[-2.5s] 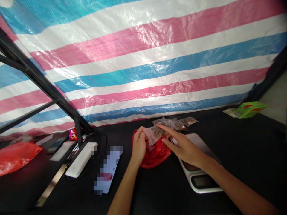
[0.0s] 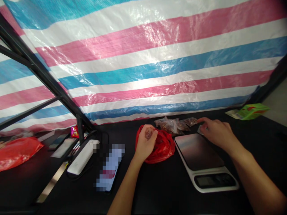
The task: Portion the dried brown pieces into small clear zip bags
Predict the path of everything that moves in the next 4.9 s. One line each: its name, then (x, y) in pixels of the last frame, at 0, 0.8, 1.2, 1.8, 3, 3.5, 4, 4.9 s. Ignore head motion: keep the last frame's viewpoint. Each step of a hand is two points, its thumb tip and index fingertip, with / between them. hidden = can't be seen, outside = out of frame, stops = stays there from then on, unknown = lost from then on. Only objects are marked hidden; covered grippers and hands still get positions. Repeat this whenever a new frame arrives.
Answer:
small clear zip bag: (149, 133) (153, 135) (157, 136) (177, 116) (209, 123) stops
small clear zip bag: hidden hidden hidden hidden (168, 126) (164, 129) (161, 133) (159, 134)
left hand: (157, 130)/(154, 131) (150, 132)/(154, 124) (165, 141)/(161, 129) (155, 133)/(153, 125) (153, 132)/(158, 132) (161, 134)/(164, 137) (160, 138)/(158, 143) (161, 140)/(156, 123)
right hand: (200, 126)/(195, 121) (158, 138)/(154, 138) (163, 131)/(159, 131) (186, 113)/(185, 112) (171, 127)/(171, 129) (163, 137)/(163, 139) (165, 136)/(167, 139) (161, 135)/(158, 125)

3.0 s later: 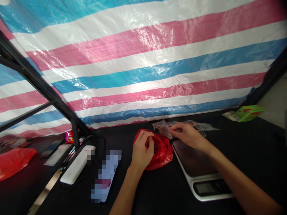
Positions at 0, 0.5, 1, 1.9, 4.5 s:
small clear zip bag: (166, 130) (162, 133) (159, 137) (157, 139) hidden
left hand: (151, 137)/(156, 137) (159, 139)/(162, 141) (158, 142)/(156, 148) (159, 145)/(154, 127) (152, 137)/(153, 128)
right hand: (169, 131)/(169, 133) (160, 141)/(161, 144) (163, 140)/(165, 143) (159, 140)/(156, 129) (194, 125)/(189, 125)

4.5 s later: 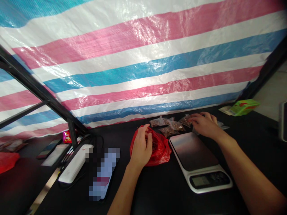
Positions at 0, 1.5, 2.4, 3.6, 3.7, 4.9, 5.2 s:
small clear zip bag: (187, 121) (158, 134) (159, 134) (160, 138) (160, 137) (156, 133) (154, 134)
left hand: (150, 134)/(150, 125) (157, 136)/(156, 138) (158, 136)/(158, 138) (159, 136)/(158, 138) (159, 136)/(158, 138) (145, 139)/(148, 134) (158, 142)/(151, 124)
right hand: (191, 121)/(187, 121) (158, 138)/(157, 137) (158, 139)/(154, 129) (159, 139)/(153, 128) (158, 140)/(153, 128) (159, 134)/(156, 124) (159, 135)/(155, 128)

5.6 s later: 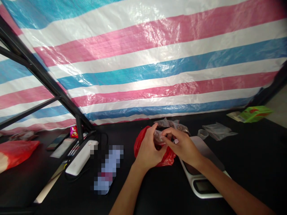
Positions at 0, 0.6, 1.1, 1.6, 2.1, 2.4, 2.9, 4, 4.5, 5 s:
small clear zip bag: (159, 137) (158, 137) (157, 135) (172, 125) (200, 124) stops
small clear zip bag: hidden hidden hidden hidden (181, 129) (179, 130) (162, 135) (160, 135) (163, 139) (158, 134)
left hand: (164, 144)/(157, 125) (162, 144)/(157, 125) (156, 142)/(154, 124) (159, 140)/(153, 124) (156, 138)/(154, 124) (154, 137)/(155, 125) (161, 136)/(161, 137) (162, 138)/(163, 137) (159, 137)/(159, 141) (151, 132)/(151, 137)
right hand: (164, 137)/(162, 137) (165, 139)/(165, 140) (166, 138)/(163, 139) (180, 122)/(178, 119) (203, 118)/(201, 115) (181, 130)/(178, 127) (170, 135)/(163, 135) (164, 139)/(164, 140) (166, 135)/(167, 138) (164, 136)/(160, 127)

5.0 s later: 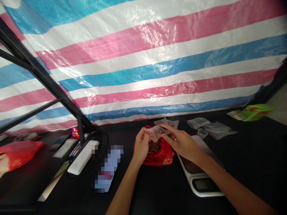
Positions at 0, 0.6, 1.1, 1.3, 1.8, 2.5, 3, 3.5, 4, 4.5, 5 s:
red plastic bag of dried brown pieces: (155, 149) (155, 149) (155, 149) (155, 149) (155, 149) (155, 149) (155, 149) (153, 145) (152, 140) (151, 137) (148, 137)
small clear zip bag: (156, 133) (155, 132) (154, 131) (153, 132) (153, 131) (157, 132) (197, 120) (193, 122) stops
small clear zip bag: (169, 132) (169, 132) (169, 132) (169, 132) (169, 132) (169, 132) (169, 132) (169, 132) (170, 129) (171, 127) (171, 124)
left hand: (150, 132)/(150, 136) (158, 139)/(154, 125) (158, 140)/(154, 125) (158, 140)/(155, 125) (159, 139)/(154, 124) (161, 140)/(157, 125) (140, 129)/(138, 124) (139, 135)/(137, 127) (133, 137)/(133, 124) (171, 153)/(175, 142) (166, 144)/(166, 131)
right hand: (163, 135)/(159, 126) (164, 135)/(158, 131) (166, 135)/(161, 132) (166, 135)/(162, 132) (167, 134)/(162, 130) (168, 131)/(164, 128) (202, 116)/(202, 111) (168, 145)/(163, 142) (175, 126)/(171, 125) (173, 136)/(169, 138) (173, 129)/(169, 127)

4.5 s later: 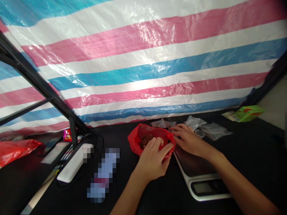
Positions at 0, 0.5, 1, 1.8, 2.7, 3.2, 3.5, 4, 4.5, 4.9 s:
small clear zip bag: (169, 128) (169, 126) (166, 121) (157, 131) (160, 138) (162, 141) (160, 140) (158, 143) (153, 135) (158, 133)
left hand: (169, 156)/(173, 144) (164, 147)/(164, 133) (162, 145)/(161, 133) (160, 143)/(155, 139) (158, 139)/(159, 144) (159, 140)/(160, 147) (158, 142)/(161, 149) (157, 145)/(154, 151) (145, 133)/(146, 139) (148, 136)/(148, 132)
right hand: (171, 138)/(167, 139) (171, 131)/(166, 128) (172, 127)/(170, 119) (161, 140)/(158, 131) (159, 142)/(156, 134) (160, 140)/(156, 134) (159, 141)/(155, 134) (161, 142)/(155, 135) (161, 138)/(157, 127) (166, 131)/(164, 127)

